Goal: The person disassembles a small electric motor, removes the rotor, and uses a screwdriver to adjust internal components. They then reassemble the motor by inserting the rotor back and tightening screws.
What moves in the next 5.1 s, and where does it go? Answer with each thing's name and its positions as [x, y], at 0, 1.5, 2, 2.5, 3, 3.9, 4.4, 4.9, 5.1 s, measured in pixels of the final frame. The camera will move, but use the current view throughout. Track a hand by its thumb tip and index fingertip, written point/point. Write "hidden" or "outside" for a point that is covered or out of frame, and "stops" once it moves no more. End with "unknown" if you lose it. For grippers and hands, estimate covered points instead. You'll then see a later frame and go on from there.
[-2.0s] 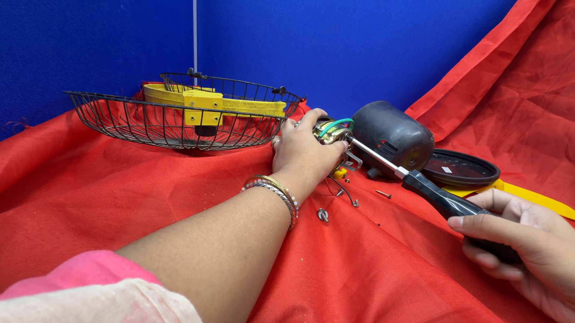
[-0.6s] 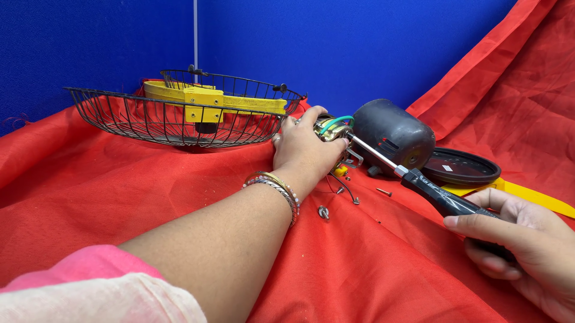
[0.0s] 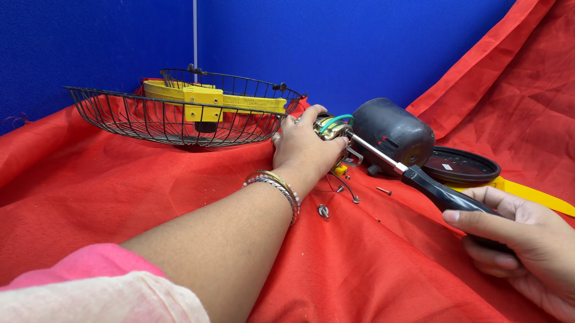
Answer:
right hand: [460, 209]/[451, 211] [457, 211]/[457, 217] [450, 212]/[454, 210] [473, 194]/[452, 214] [464, 211]/[458, 202] [466, 200]/[455, 220] [451, 220]/[455, 217] [467, 196]/[456, 221] [449, 213]/[454, 213]

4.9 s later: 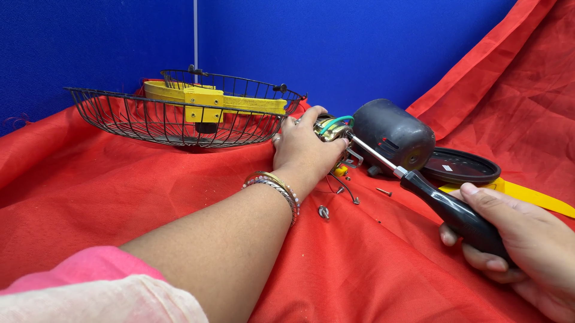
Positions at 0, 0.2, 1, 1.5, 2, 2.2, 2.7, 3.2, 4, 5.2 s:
black-handled screwdriver: [429, 195] [430, 193] [432, 193] [430, 196] [430, 196] [431, 195] [434, 192] [441, 189] [440, 187] [435, 196]
right hand: [468, 196]/[457, 222] [450, 213]/[455, 214] [455, 221]/[457, 209] [470, 200]/[460, 216] [467, 195]/[450, 209] [465, 197]/[453, 207] [465, 201]/[452, 204] [480, 186]/[450, 204] [486, 188]/[457, 195] [474, 196]/[440, 208]

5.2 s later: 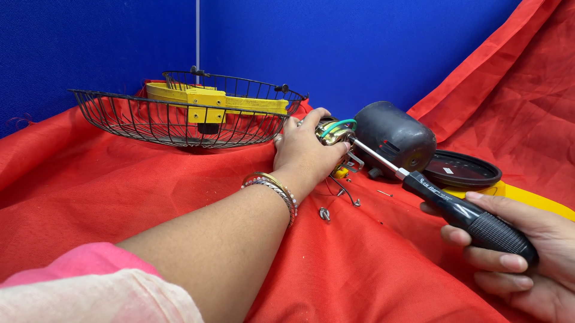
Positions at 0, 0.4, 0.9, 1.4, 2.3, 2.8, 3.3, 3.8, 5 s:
black-handled screwdriver: [437, 197] [453, 195] [466, 204] [458, 201] [440, 213] [439, 215] [438, 216] [435, 210] [439, 206]
left hand: [348, 149]/[328, 114] [348, 146]/[326, 112] [348, 142]/[326, 111] [350, 138]/[324, 111] [345, 126]/[321, 114] [347, 128]/[322, 115] [348, 131]/[323, 114] [348, 133]/[325, 116] [348, 137]/[323, 117]
right hand: [476, 197]/[442, 209] [502, 195]/[472, 209] [504, 210]/[497, 230] [497, 211]/[482, 214] [469, 233]/[473, 218] [467, 236]/[472, 221] [461, 242]/[469, 218] [461, 231]/[465, 213] [499, 205]/[484, 218]

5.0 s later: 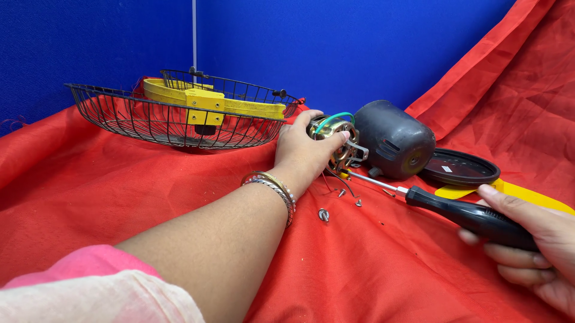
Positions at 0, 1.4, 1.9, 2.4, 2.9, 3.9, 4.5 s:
right hand: [497, 203]/[483, 216] [526, 197]/[477, 217] [520, 214]/[491, 215] [509, 223]/[509, 201] [511, 219]/[510, 191] [523, 212]/[494, 213] [501, 223]/[498, 198]

